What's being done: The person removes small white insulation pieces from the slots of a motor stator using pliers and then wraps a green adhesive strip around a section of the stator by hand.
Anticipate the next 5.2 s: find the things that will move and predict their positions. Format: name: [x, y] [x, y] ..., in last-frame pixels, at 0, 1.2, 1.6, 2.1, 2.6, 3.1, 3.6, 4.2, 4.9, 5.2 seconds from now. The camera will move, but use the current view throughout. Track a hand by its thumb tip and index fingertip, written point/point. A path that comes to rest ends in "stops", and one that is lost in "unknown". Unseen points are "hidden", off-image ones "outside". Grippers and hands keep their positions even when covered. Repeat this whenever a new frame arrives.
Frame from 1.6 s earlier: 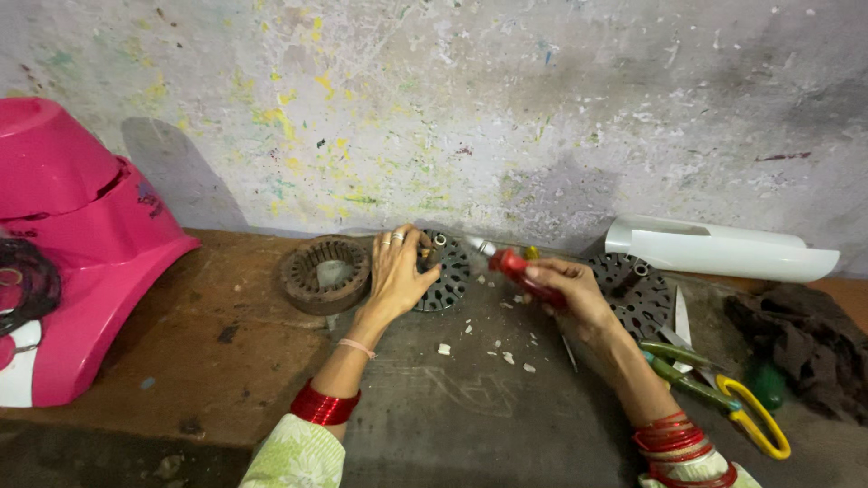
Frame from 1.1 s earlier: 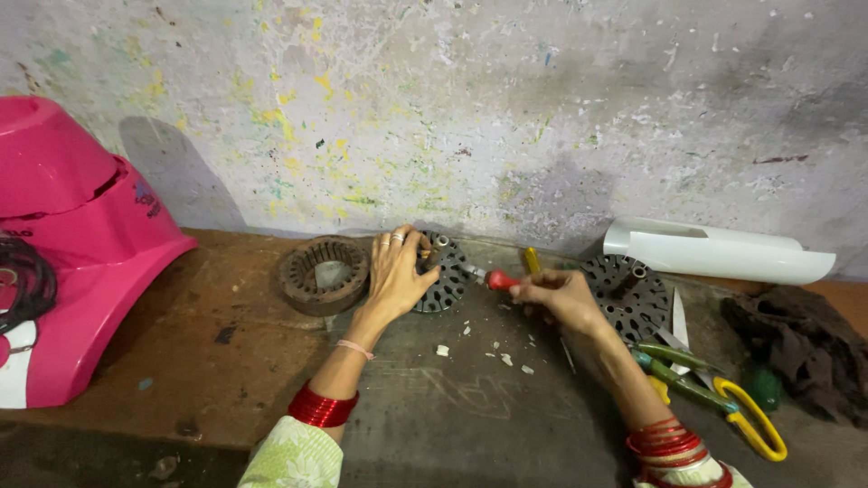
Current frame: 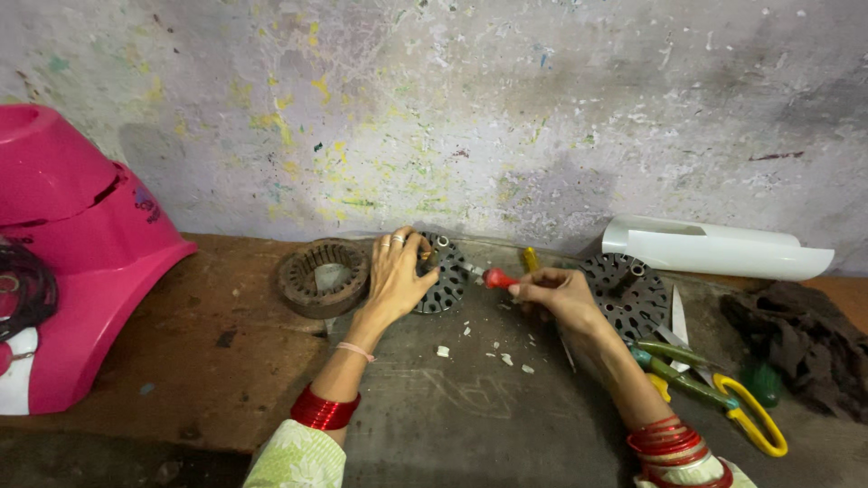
red-handled pliers: [499, 279] [508, 269] [501, 273] [498, 280] [503, 274] [498, 283] [485, 291] [487, 292] [497, 275] [502, 272]
right hand: [516, 293]/[518, 289] [522, 280]/[518, 277] [518, 281]/[513, 280] [515, 285]/[515, 284] [520, 276]/[512, 278] [511, 290]/[511, 283] [502, 326]/[507, 278] [497, 323]/[508, 284] [501, 307]/[512, 261] [504, 303]/[519, 257]

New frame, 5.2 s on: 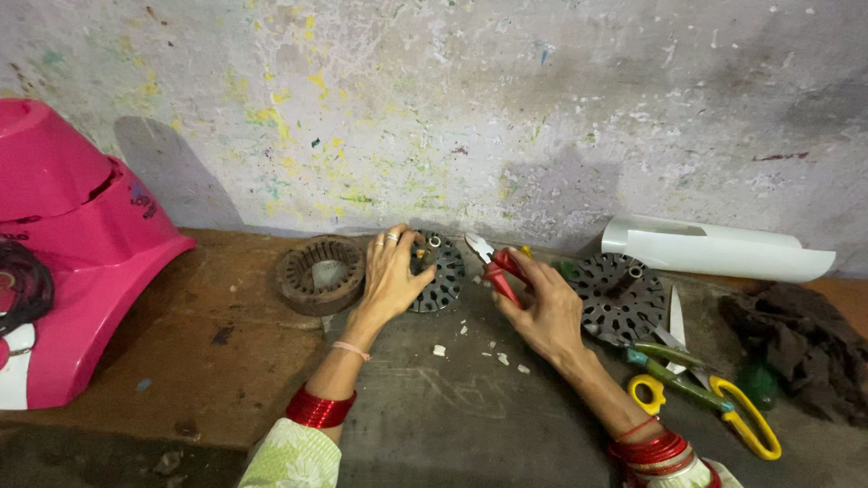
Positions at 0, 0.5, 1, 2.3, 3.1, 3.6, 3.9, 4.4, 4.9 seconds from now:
red-handled pliers: [498, 267] [489, 282] [482, 285] [474, 288] [486, 282] [486, 277] [484, 287] [490, 275] [499, 269]
left hand: [432, 269]/[415, 237] [430, 268]/[417, 239] [430, 268]/[415, 239] [419, 270]/[414, 238] [416, 275]/[415, 240] [421, 272]/[407, 229] [424, 277]/[418, 239] [437, 271]/[432, 254] [457, 279]/[439, 256]
right hand: [500, 298]/[515, 252] [497, 312]/[502, 263] [486, 316]/[496, 261] [482, 314]/[488, 268] [488, 313]/[498, 267] [487, 305]/[500, 258] [487, 316]/[497, 271] [493, 306]/[505, 262] [496, 295]/[515, 254]

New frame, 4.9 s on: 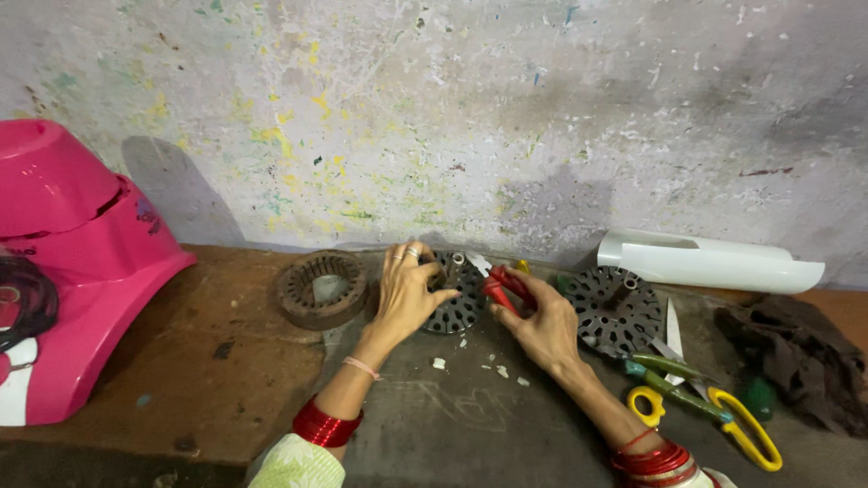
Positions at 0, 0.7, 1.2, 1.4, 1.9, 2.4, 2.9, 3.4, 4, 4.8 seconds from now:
red-handled pliers: [498, 285] [487, 288] [485, 298] [486, 294] [490, 290] [495, 282] [488, 293] [498, 283] [495, 291] [491, 293]
left hand: [457, 295]/[439, 272] [426, 257]/[433, 249] [432, 272]/[427, 250] [432, 274]/[423, 250] [432, 274]/[424, 250] [432, 276]/[426, 251] [431, 276]/[427, 252] [433, 276]/[427, 252] [428, 277]/[431, 248] [435, 272]/[433, 255]
right hand: [495, 311]/[513, 270] [488, 314]/[501, 272] [488, 328]/[498, 281] [488, 326]/[499, 278] [489, 320]/[503, 273] [495, 312]/[514, 270] [490, 323]/[502, 279] [498, 310]/[517, 269] [495, 319]/[511, 278] [494, 321]/[504, 279]

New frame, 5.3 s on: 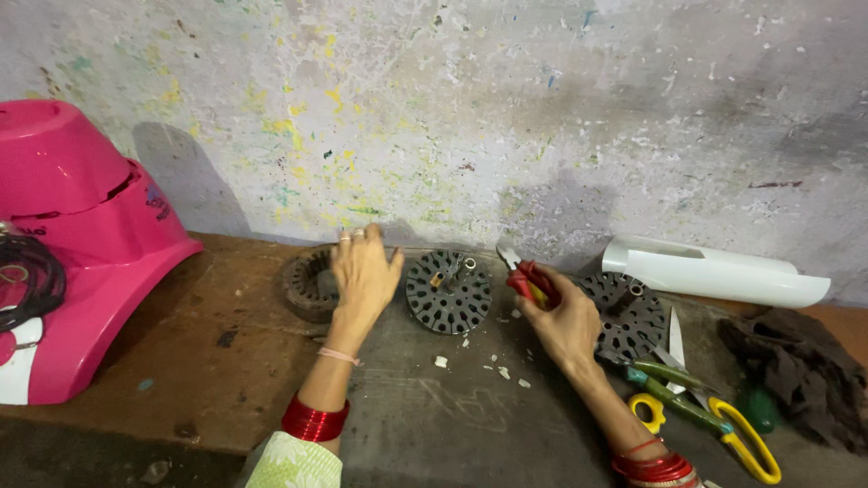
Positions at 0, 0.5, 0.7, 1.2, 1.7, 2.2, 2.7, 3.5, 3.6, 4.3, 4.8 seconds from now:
red-handled pliers: [523, 278] [518, 297] [520, 309] [524, 323] stops
black slotted stator with shaft: [449, 291] [449, 291] [453, 293] [424, 263] [412, 257] stops
rusty ring stator: [320, 283] [320, 283] [320, 283] [320, 283] [320, 283] [321, 284] [321, 280] [293, 247] [317, 241] [472, 296] [467, 301]
left hand: [399, 250]/[376, 234] [442, 286]/[446, 253] [465, 290]/[458, 266] [430, 243]/[416, 239] [411, 235]/[371, 212] [387, 293]/[340, 253] [376, 284]/[336, 243] [261, 212]/[250, 227] [277, 205]/[282, 230] [450, 255]/[445, 268] [432, 246]/[435, 260]
right hand: [520, 303]/[542, 268] [505, 320]/[522, 287] [508, 307]/[520, 294] [515, 306]/[525, 296] [518, 306]/[524, 295] [521, 305]/[526, 294] [521, 303]/[526, 291] [520, 299]/[527, 288] [521, 298]/[527, 287] [535, 284]/[528, 270] [496, 302]/[509, 269]

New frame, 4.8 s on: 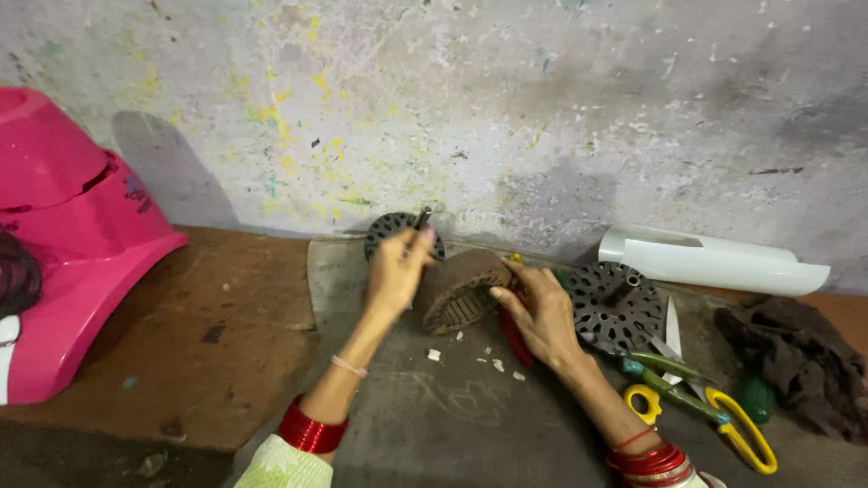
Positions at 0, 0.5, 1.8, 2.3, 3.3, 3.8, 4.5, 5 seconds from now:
black slotted stator with shaft: [403, 241] [403, 241] [415, 250] [351, 252] [343, 252] stops
left hand: [427, 232]/[430, 247] [387, 289]/[363, 270] [419, 235]/[409, 225] [352, 229]/[337, 218] [465, 269]/[450, 239] [466, 266]/[451, 261] [470, 275]/[459, 268] [475, 283]/[469, 259]
right hand: [493, 291]/[507, 257] [500, 288]/[515, 259] [496, 289]/[499, 244] [491, 291]/[502, 246] [516, 279]/[515, 254] [532, 297]/[542, 279] [554, 290]/[570, 266] [570, 289]/[558, 274]

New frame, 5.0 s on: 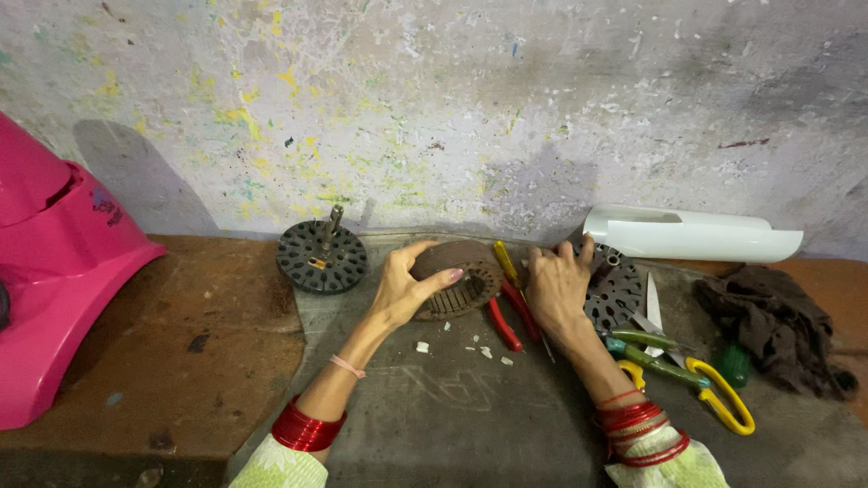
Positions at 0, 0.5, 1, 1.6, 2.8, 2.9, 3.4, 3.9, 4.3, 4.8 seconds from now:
rusty ring stator: [454, 278] [456, 278] [435, 268] [436, 266] [429, 258] [435, 254] [428, 250] [423, 252] [429, 247] [435, 251]
green and brown strip: [553, 258] [541, 244] [532, 251] [528, 242] [429, 224] [441, 214] [439, 210] [432, 219] [448, 210] [460, 219]
left hand: [455, 277]/[449, 254] [460, 271]/[451, 255] [435, 253]/[428, 242] [447, 267]/[432, 237] [442, 266]/[434, 249] [441, 268]/[433, 249] stops
right hand: [550, 275]/[538, 262] [550, 242]/[548, 236] [530, 254]/[540, 240] [523, 251]/[528, 239] [456, 242]/[437, 228] [469, 235]/[451, 219] [452, 237]/[445, 219] [446, 243]/[434, 228] [463, 227]/[453, 213] [470, 228]/[464, 221]

